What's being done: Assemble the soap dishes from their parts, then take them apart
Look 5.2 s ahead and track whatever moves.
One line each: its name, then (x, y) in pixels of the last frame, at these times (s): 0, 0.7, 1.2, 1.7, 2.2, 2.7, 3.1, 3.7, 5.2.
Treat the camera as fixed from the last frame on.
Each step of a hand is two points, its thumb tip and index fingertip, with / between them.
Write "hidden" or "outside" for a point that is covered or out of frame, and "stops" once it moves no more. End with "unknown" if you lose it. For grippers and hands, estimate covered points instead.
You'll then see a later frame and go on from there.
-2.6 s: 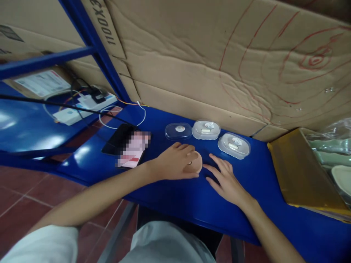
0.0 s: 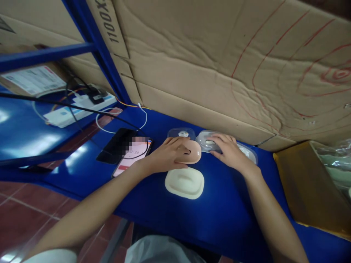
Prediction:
peach slotted soap tray: (185, 152) (180, 156) (179, 155) (180, 154) (180, 155) (179, 155) stops
grey slotted soap tray: (211, 142) (211, 142) (211, 142) (211, 142) (209, 154) (212, 145) (211, 148) (210, 154) (210, 154)
cream soap dish base: hidden (212, 157) (212, 157) (212, 157) (212, 157) (212, 157) (215, 178) (215, 182) (215, 182)
clear lid with sticker: (248, 153) (248, 153) (248, 153) (248, 153) (248, 153) (248, 153) (248, 153) (241, 155) (235, 145)
left hand: (185, 166)/(189, 156) (180, 170)/(190, 159) (189, 175)/(196, 165) (188, 166)/(190, 147) (189, 165)/(191, 147) (192, 170)/(197, 157) (200, 212)/(206, 194) (195, 206)/(206, 195) (198, 198)/(203, 190)
right hand: (212, 150)/(206, 139) (212, 153)/(209, 137) (206, 143)/(204, 131) (212, 147)/(209, 143) (211, 166)/(207, 154) (214, 158)/(209, 148) (213, 160)/(207, 151) (239, 167)/(233, 145) (229, 151)/(225, 138)

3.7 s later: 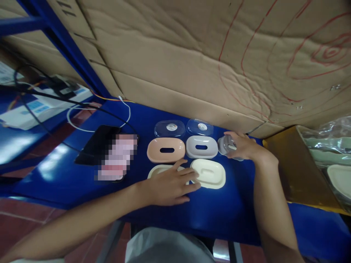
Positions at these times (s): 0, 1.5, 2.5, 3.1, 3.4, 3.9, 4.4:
grey slotted soap tray: (232, 150) (232, 150) (248, 163) (231, 152) stops
cream soap dish base: (208, 173) (207, 173) (206, 178) (202, 178) (202, 177) (201, 174) (201, 174)
clear lid with sticker: (232, 145) (226, 135) stops
left hand: (189, 198)/(199, 187) (191, 190)/(196, 182) (189, 194)/(191, 184) (191, 190)/(189, 189) (191, 189)/(189, 188) (190, 175)/(192, 169) (178, 154)/(178, 146)
right hand: (230, 156)/(224, 135) (220, 141)/(216, 129) (245, 173)/(239, 161) (230, 164)/(225, 155) (232, 164)/(228, 158) (237, 166)/(238, 168) (227, 173)/(227, 179)

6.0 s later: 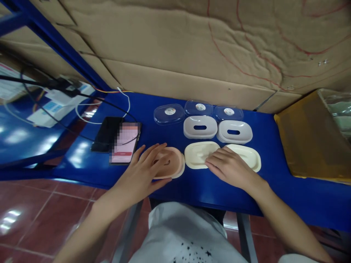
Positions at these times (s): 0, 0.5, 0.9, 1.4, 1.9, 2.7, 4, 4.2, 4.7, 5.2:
peach slotted soap tray: (164, 163) (165, 162) (165, 154) (166, 150) (166, 150) (162, 144) stops
grey slotted soap tray: (200, 127) (200, 127) (200, 127) (200, 127) (200, 127) (200, 127) (207, 152) (207, 152) (207, 152) (204, 149)
left hand: (168, 174)/(173, 156) (170, 172)/(175, 158) (170, 165)/(179, 154) (170, 161)/(179, 150) (166, 162)/(179, 152) (190, 149)/(197, 134) (207, 166)/(209, 144) (207, 165)/(209, 143) (210, 167)/(208, 146) (207, 165)/(209, 145)
right hand: (208, 164)/(209, 167) (206, 165)/(206, 168) (206, 165)/(207, 168) (206, 165)/(207, 168) (205, 165)/(206, 167) (206, 165)/(205, 167) (213, 165)/(208, 144) (214, 165)/(209, 144) (213, 165)/(206, 144) (212, 161)/(204, 146)

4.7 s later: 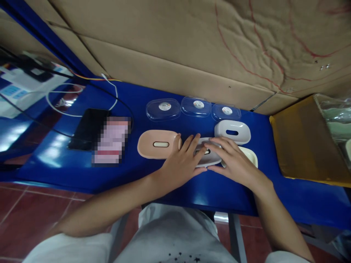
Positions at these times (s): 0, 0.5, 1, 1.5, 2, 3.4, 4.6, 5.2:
grey slotted soap tray: (233, 132) (233, 132) (233, 132) (237, 132) (245, 160) (238, 150) (238, 151) (246, 155)
left hand: (206, 167)/(205, 146) (203, 165)/(206, 145) (204, 166)/(207, 145) (200, 162)/(207, 143) (203, 160)/(208, 145) (203, 161)/(206, 148) (203, 163)/(207, 148) (172, 120)/(171, 97)
right hand: (209, 166)/(204, 145) (208, 162)/(201, 146) (234, 143)/(238, 122) (237, 143)/(244, 122) (247, 174)/(253, 149) (235, 165)/(233, 133) (232, 161)/(230, 142) (220, 159)/(215, 146)

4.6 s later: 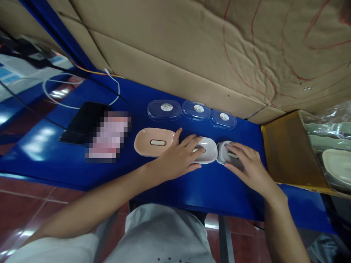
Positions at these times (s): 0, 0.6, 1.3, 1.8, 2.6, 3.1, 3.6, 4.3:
peach slotted soap tray: (156, 142) (156, 142) (156, 142) (160, 145) (159, 125) (157, 121) stops
grey slotted soap tray: (233, 154) (254, 163) stops
clear lid with sticker: (165, 110) (166, 109) (159, 141) (160, 142) (159, 122) (156, 117) stops
clear lid with sticker: (196, 111) (196, 111) (196, 111) (196, 111) (196, 111) (201, 114) (206, 127) (202, 149)
left hand: (200, 164)/(204, 151) (172, 121)/(172, 99) (159, 156)/(164, 131) (162, 157)/(168, 131) (163, 135)/(166, 112) (196, 120)/(199, 102) (201, 139)/(201, 115) (197, 162)/(200, 139)
right hand: (226, 164)/(226, 146) (216, 161)/(212, 149) (214, 167)/(207, 156) (183, 162)/(172, 149) (185, 142)/(178, 126) (207, 139)/(203, 126) (222, 144)/(217, 118) (213, 159)/(200, 141)

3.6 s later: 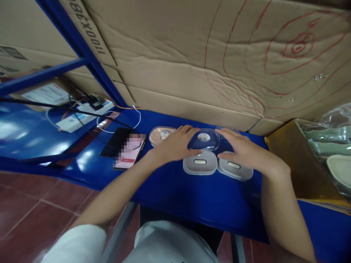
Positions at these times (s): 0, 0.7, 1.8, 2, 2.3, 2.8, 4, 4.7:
grey slotted soap tray: (200, 162) (200, 162) (202, 162) (202, 161) (202, 160) (201, 160) (203, 152) (203, 153)
clear lid with sticker: (203, 140) (202, 160) (201, 155) (202, 154) (201, 153) (201, 153) (203, 147) (202, 147)
left hand: (200, 151)/(200, 130) (198, 172)/(200, 151) (197, 166)/(200, 146) (196, 165)/(200, 145) (196, 165)/(200, 145) (196, 165)/(200, 145) (198, 158)/(204, 143) (198, 158)/(206, 147)
right hand: (219, 154)/(213, 132) (213, 169)/(200, 153) (211, 166)/(202, 147) (211, 166)/(202, 146) (211, 165)/(201, 146) (212, 165)/(202, 146) (205, 159)/(199, 142) (205, 158)/(199, 141)

